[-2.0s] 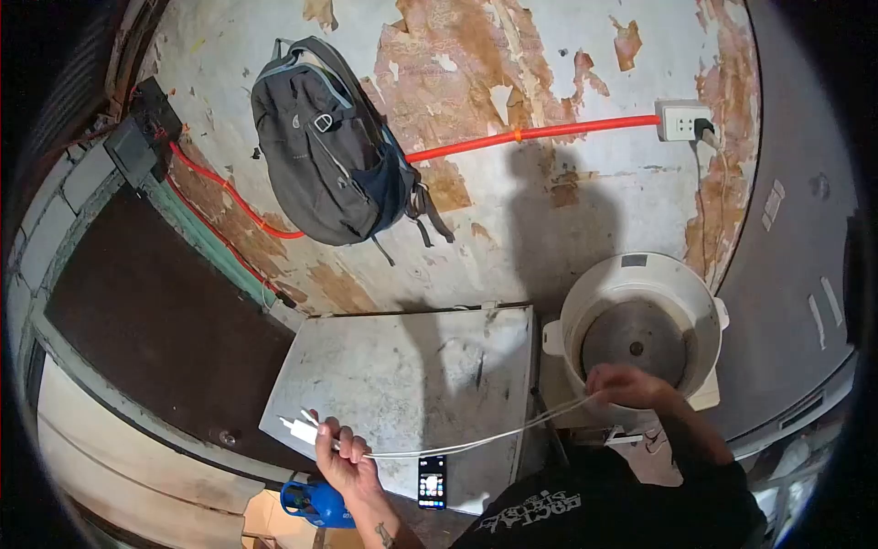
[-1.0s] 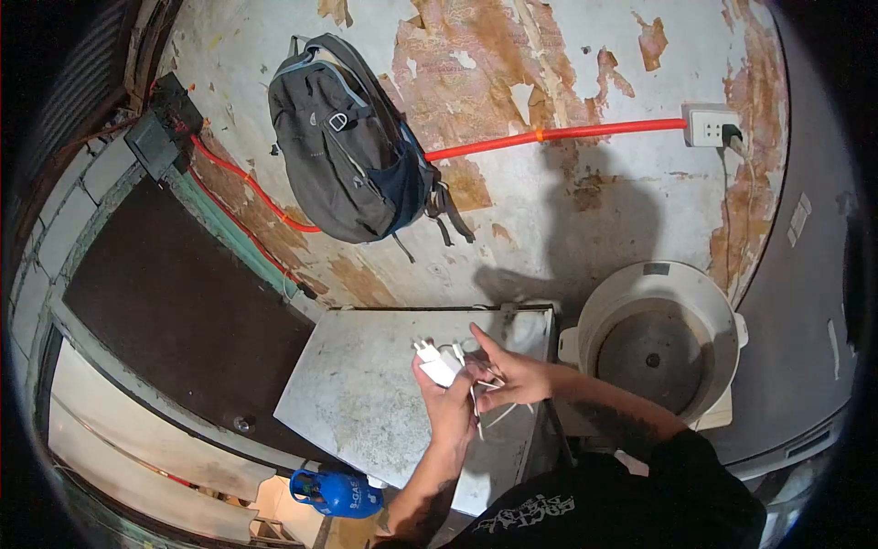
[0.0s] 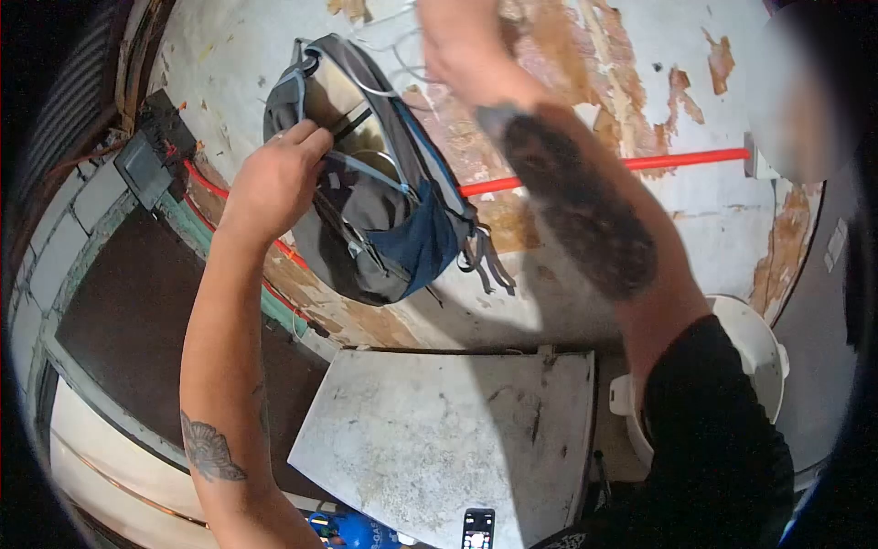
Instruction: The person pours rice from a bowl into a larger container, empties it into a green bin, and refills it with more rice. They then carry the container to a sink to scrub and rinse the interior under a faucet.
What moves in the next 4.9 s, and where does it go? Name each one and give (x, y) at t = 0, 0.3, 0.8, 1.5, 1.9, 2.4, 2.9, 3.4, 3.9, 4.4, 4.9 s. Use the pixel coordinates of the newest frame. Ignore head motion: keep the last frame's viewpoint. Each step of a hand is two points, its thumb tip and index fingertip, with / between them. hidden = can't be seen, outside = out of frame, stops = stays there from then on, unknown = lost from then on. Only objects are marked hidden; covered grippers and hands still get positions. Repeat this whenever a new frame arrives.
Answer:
gray and blue backpack: (368, 178) (359, 199) (381, 223) (375, 252) stops
black smartphone: (477, 531) (477, 531) (477, 531) (479, 533) (485, 529) outside outside outside outside outside outside
left hand: (314, 165)/(320, 148) (289, 161)/(304, 142) (331, 436)/(323, 446) outside/(447, 542) outside/(461, 544) outside unknown
right hand: outside/(406, 8) (325, 136)/(325, 138) (393, 116)/(392, 125) (454, 109)/(463, 101) (437, 397)/(408, 387) outside outside outside outside unknown

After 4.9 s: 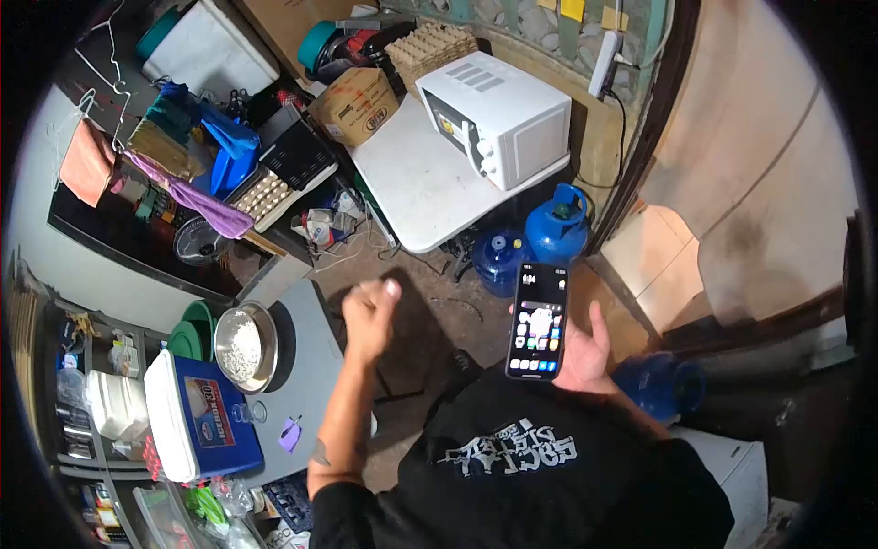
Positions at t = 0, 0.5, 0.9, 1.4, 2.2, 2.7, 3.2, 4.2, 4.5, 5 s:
black smartphone: (538, 321) (410, 300) (312, 334) (277, 350) (336, 422) hidden hidden (312, 417) stops
smaller steel mixing bowl: (240, 346) (240, 346) (240, 346) (240, 346) (240, 346) (230, 341) (172, 322) (188, 338) (190, 342) (179, 335)
left hand: (391, 283)/(386, 314) (369, 319)/(394, 285) (277, 355)/(299, 321) (253, 369)/(274, 344) (351, 418)/(328, 434) (255, 373)/(256, 375) (182, 348)/(186, 350) (209, 340)/(206, 351) (214, 355)/(211, 368) (202, 352)/(202, 362)
right hand: (599, 298)/(533, 293) (437, 279)/(410, 269) (345, 369)/(321, 301) (280, 370)/(280, 335) (343, 288)/(337, 283) (259, 295)/(260, 297) (185, 292)/(187, 296) (193, 331)/(193, 342) (191, 329)/(188, 344) (191, 323)/(182, 342)

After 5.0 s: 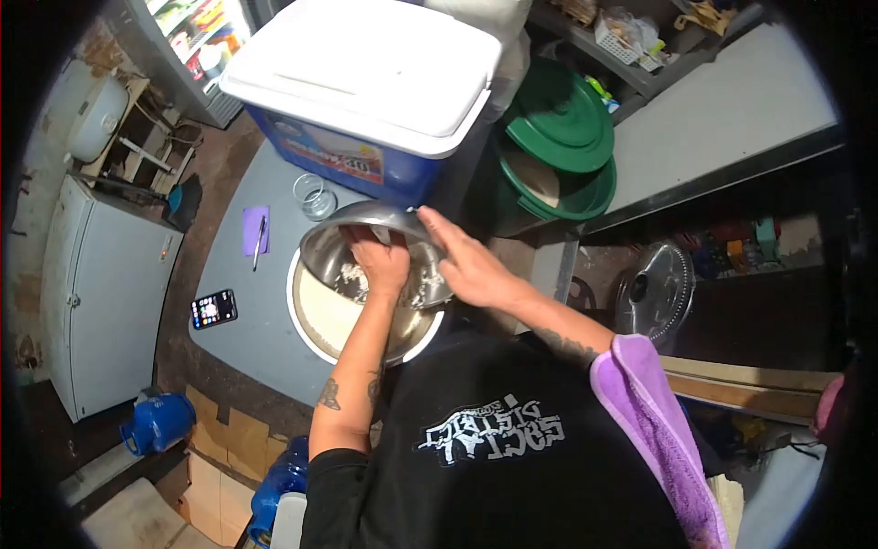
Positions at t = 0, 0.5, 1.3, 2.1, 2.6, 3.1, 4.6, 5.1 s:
smaller steel mixing bowl: (377, 254) (396, 248) (361, 223) (369, 217) (339, 248) (352, 241) (366, 233) (371, 243)
left hand: (397, 226)/(376, 213) (399, 252)/(393, 232) (370, 308)/(362, 283) (363, 294)/(366, 278) (408, 272)/(374, 241) (390, 306)/(373, 272) (445, 260)/(441, 222) (379, 273)/(350, 241)
right hand: (446, 260)/(428, 209) (467, 244)/(446, 193) (458, 233)/(422, 171) (458, 230)/(437, 170) (421, 244)/(390, 191) (423, 225)/(396, 178) (424, 206)/(419, 185) (444, 225)/(419, 181)

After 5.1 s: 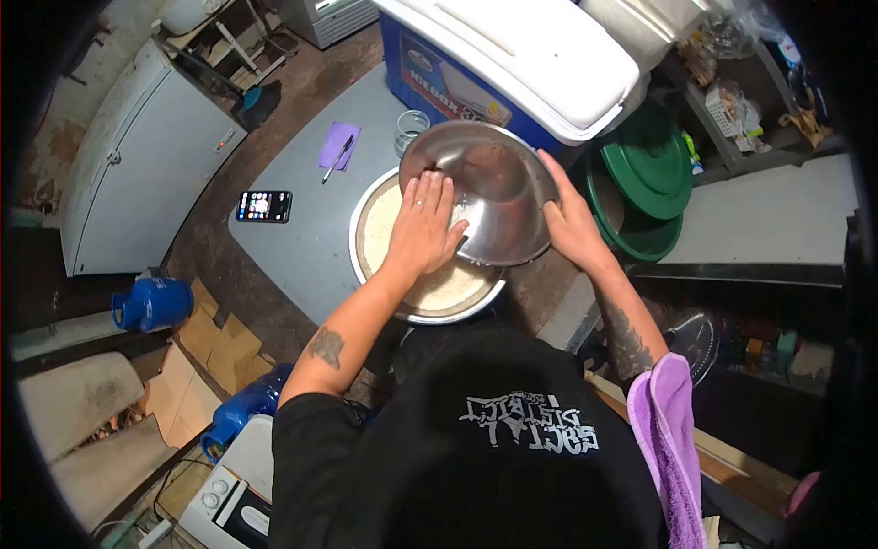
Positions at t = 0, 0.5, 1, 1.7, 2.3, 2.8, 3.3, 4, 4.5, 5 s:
smaller steel mixing bowl: (479, 192) (463, 179) (457, 173) (472, 199) (456, 212) (442, 276) (466, 236) (599, 205) (656, 226) (615, 168)
round green bin lid: (646, 158) (646, 158) (646, 158) (646, 158) (646, 158) (646, 158) (646, 158) (646, 158) (653, 157) (680, 138)
left hand: (468, 225)/(450, 184) (460, 281)/(464, 250) (500, 273)/(486, 233) (414, 210)/(413, 198) (423, 238)/(442, 196) (402, 251)/(409, 246) (399, 250)/(390, 229) (593, 233)/(582, 226) (643, 208)/(651, 205) (609, 195)/(612, 190)
right hand: (553, 204)/(544, 156) (548, 204)/(530, 142) (544, 199)/(534, 137) (539, 220)/(537, 195) (504, 226)/(469, 192) (490, 306)/(479, 315) (541, 249)/(544, 216) (650, 258)/(644, 252) (669, 209)/(663, 206) (695, 188)/(694, 185)

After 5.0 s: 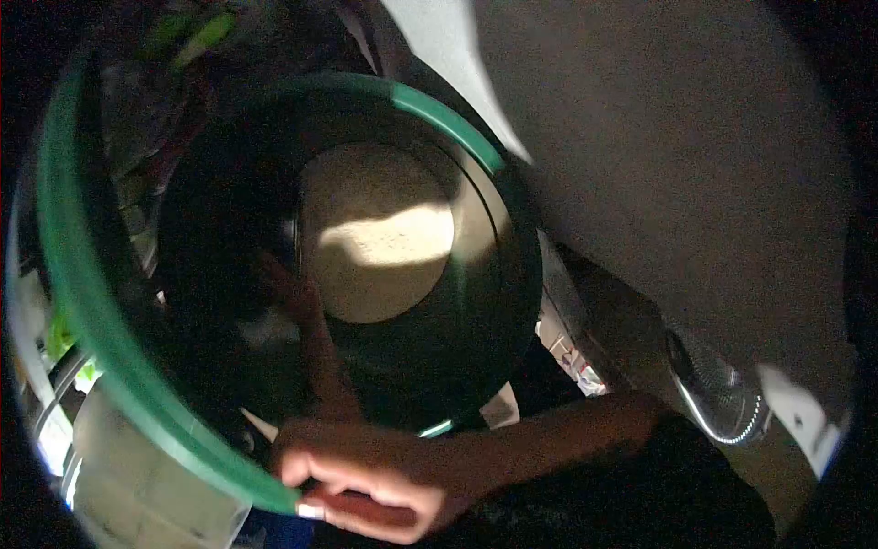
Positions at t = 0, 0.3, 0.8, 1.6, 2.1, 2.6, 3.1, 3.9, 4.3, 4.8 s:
smaller steel mixing bowl: (274, 233) (358, 187) (403, 232) (386, 299) (401, 370) (428, 516) outside outside outside outside
round green bin lid: (103, 302) (116, 346) (99, 415) (154, 296) (151, 330) (232, 282) (327, 301) (339, 318) stops
left hand: (336, 260)/(324, 235) (348, 206)/(338, 188) (367, 268)/(356, 258) (358, 377)/(346, 358) (360, 419)/(359, 407) outside outside outside outside outside
right hand: (305, 504)/(289, 492) (329, 450)/(299, 425) (305, 456)/(271, 432) (255, 497)/(225, 468) (235, 465)/(222, 424) (417, 329)/(429, 269) (499, 364)/(510, 334) outside/(400, 548) outside/(387, 546) outside

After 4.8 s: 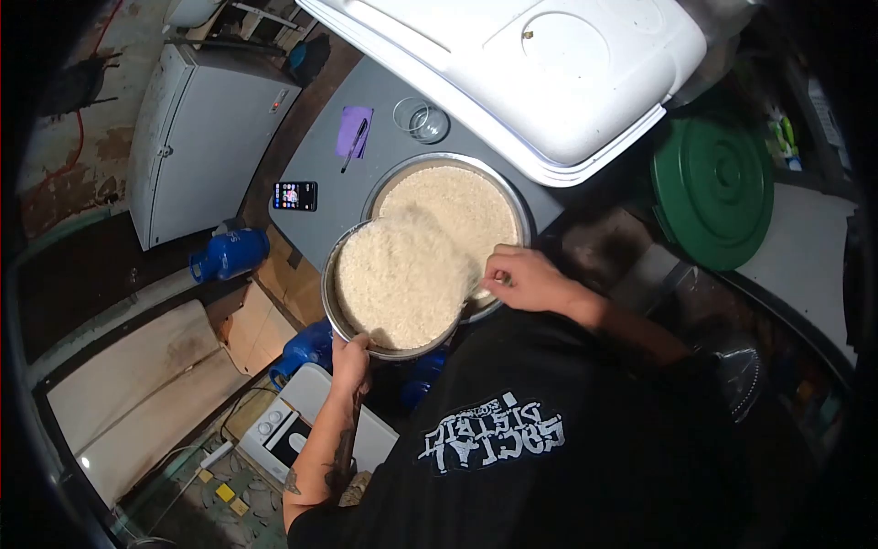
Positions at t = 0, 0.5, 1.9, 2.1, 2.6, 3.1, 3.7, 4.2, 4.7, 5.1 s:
smaller steel mixing bowl: (395, 288) (384, 291) (356, 282) (348, 292) (358, 284) (347, 289) (370, 310) (389, 327) (437, 307) (492, 279)
left hand: (366, 337)/(361, 317) (357, 341)/(329, 300) (319, 327)/(290, 271) (316, 339)/(282, 281) (332, 344)/(292, 295) (319, 361)/(271, 329) (363, 365)/(343, 347) (387, 376)/(374, 361) (411, 367)/(394, 341) (464, 347)/(440, 321)
right hand: (492, 286)/(494, 274) (511, 234)/(515, 210) (499, 224)/(495, 199) (498, 222)/(492, 202) (497, 227)/(494, 207) (492, 212)/(483, 191) (400, 254)/(394, 228) (395, 278)/(406, 269) outside (694, 262)/(679, 261)

